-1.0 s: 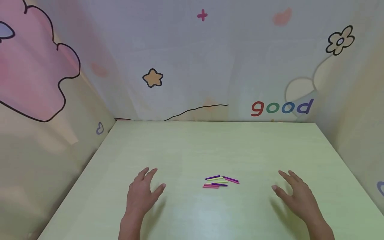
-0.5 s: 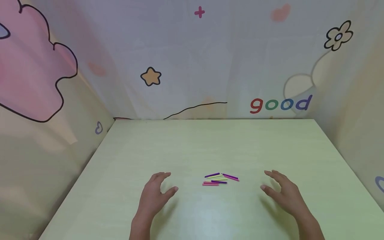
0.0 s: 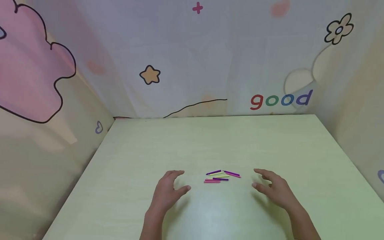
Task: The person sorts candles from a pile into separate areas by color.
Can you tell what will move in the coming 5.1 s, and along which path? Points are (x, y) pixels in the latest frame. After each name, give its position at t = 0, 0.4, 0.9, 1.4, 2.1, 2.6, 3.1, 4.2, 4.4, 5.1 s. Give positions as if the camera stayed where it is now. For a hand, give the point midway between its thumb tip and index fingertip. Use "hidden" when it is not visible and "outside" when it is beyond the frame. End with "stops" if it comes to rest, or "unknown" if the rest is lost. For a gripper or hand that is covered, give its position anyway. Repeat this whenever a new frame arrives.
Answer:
left hand: (189, 177) (198, 177) (205, 177) (209, 178) (207, 178) stops
right hand: (251, 174) (246, 172) (241, 170) (234, 169) (227, 173) (229, 175) (229, 176) (228, 178) (230, 178) (232, 178)

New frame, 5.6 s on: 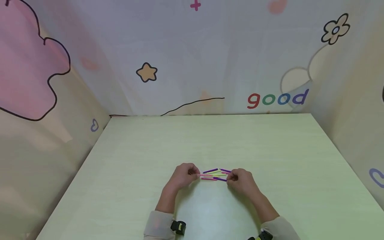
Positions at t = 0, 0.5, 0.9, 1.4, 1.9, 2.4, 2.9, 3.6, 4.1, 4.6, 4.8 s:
pink candle: (206, 175) (204, 166) (204, 158) (204, 150) (207, 142) (211, 142) stops
left hand: (201, 171) (199, 164) (200, 156) (200, 149) (204, 141) (207, 141) (208, 141) (206, 144) (204, 154) (206, 164) (206, 167)

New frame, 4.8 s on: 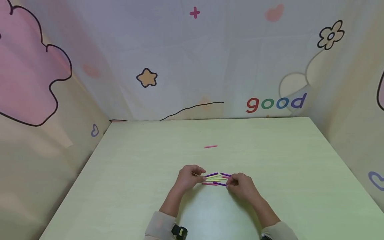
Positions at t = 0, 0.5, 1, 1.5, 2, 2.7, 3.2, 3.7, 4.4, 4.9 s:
purple candle: (220, 184) (220, 183) (220, 183) (220, 183) (221, 182) (233, 178) (249, 167) (256, 159) stops
right hand: (227, 182) (227, 182) (227, 181) (226, 181) (228, 181) (239, 178) (255, 168) (260, 161) stops

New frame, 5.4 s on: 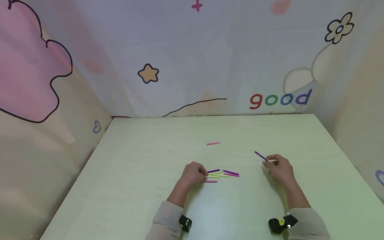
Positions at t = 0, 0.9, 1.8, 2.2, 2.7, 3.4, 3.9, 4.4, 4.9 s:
yellow candle: (214, 174) (214, 174) (213, 174) (212, 174) (212, 174) (200, 166) (187, 159) (177, 157) (176, 158)
left hand: (208, 174) (207, 173) (207, 173) (206, 173) (207, 171) (196, 164) (184, 159) (174, 158) (173, 159)
right hand: (263, 157) (245, 165) (238, 171) stops

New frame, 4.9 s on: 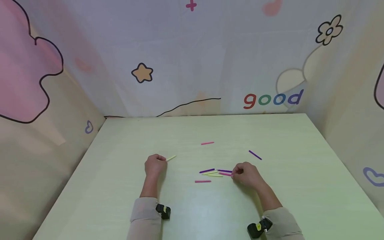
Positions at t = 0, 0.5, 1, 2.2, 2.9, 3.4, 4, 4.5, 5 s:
left hand: (168, 159) (168, 159) (172, 160) (191, 165) (201, 170) (204, 171) stops

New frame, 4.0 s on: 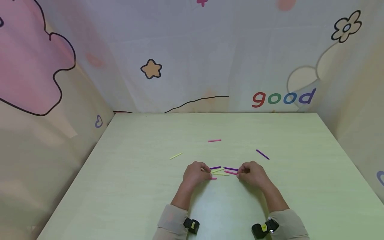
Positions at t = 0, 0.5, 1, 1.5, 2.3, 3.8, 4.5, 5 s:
pink candle: (232, 173) (231, 173) (232, 173) (233, 170) (228, 154) (220, 143) stops
right hand: (237, 171) (238, 172) (238, 171) (239, 168) (233, 153) (225, 142) (226, 141) (225, 149)

